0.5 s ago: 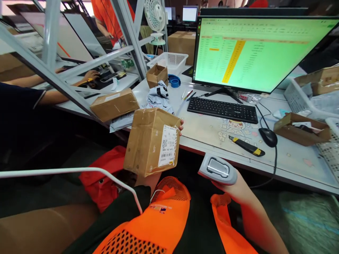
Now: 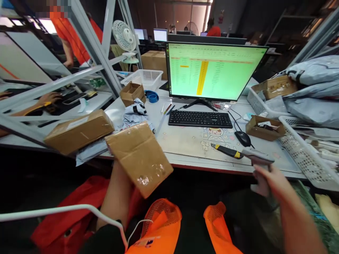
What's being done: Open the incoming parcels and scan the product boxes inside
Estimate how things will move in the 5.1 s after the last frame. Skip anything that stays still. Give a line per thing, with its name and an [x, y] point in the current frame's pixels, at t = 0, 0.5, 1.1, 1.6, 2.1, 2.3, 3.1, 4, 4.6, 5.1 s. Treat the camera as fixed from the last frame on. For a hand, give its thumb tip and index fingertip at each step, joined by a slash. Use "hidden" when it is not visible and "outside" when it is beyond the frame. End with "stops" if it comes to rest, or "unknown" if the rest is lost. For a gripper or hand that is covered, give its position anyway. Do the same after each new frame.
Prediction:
cardboard parcel with label and white lettering: hidden [163, 153] [164, 156] [158, 139] stops
grey barcode scanner: [260, 168] [277, 156] [275, 158] stops
right hand: [251, 165]/[254, 165] [275, 153]/[279, 157] [220, 151]/[222, 149] [216, 126]/[218, 123] [210, 128]/[215, 124] stops

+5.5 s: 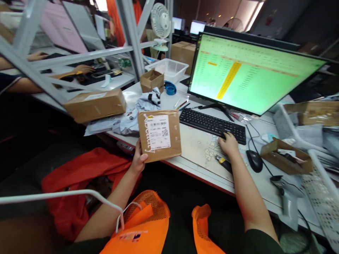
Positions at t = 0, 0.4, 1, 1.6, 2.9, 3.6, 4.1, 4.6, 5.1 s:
cardboard parcel with label and white lettering: [160, 135] [156, 136] [171, 135] [177, 132] [169, 134] [176, 141] stops
black and yellow utility knife: [225, 164] [225, 164] [226, 166] [204, 171] [238, 173] [203, 170] [193, 173] [193, 171] [193, 168]
left hand: [147, 155]/[144, 138] [146, 154]/[142, 138] [152, 150]/[163, 129] [188, 153]/[187, 141] [155, 136]/[154, 133] [177, 166]/[173, 150] stops
right hand: [219, 138]/[222, 133] [220, 138]/[223, 131] [227, 170]/[232, 162] [201, 174]/[202, 162] [235, 176]/[237, 167] [200, 176]/[203, 164] [195, 179]/[196, 167] [196, 178]/[197, 166] [196, 175]/[196, 164]

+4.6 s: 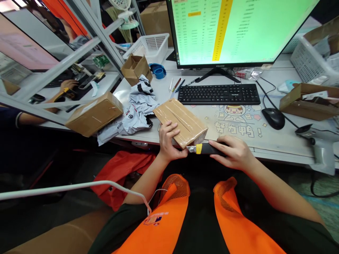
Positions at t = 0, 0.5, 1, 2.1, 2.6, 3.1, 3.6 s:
cardboard parcel with label and white lettering: [181, 123] [180, 123] [181, 123] [184, 123] [206, 125] stops
black and yellow utility knife: [206, 149] [205, 146] [252, 139] [259, 129] [207, 131] [253, 122] hidden
left hand: [189, 147]/[180, 133] [188, 146]/[178, 133] [192, 149]/[182, 132] [172, 128]/[167, 109] [192, 141]/[189, 127] [191, 141]/[188, 128] [202, 120]/[213, 101]
right hand: [212, 154]/[209, 143] [211, 152]/[208, 140] [251, 142]/[254, 130] [255, 134]/[254, 123] [211, 134]/[208, 126] [259, 124]/[264, 116] [235, 112]/[233, 105]

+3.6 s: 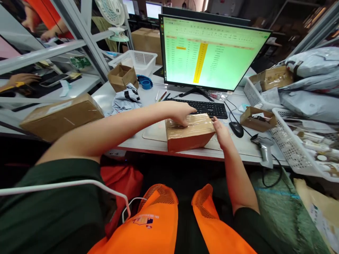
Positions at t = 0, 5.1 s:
left hand: [187, 127]/[195, 112] [164, 127]/[157, 124]
right hand: [211, 121]/[210, 117] [256, 150]/[263, 148]

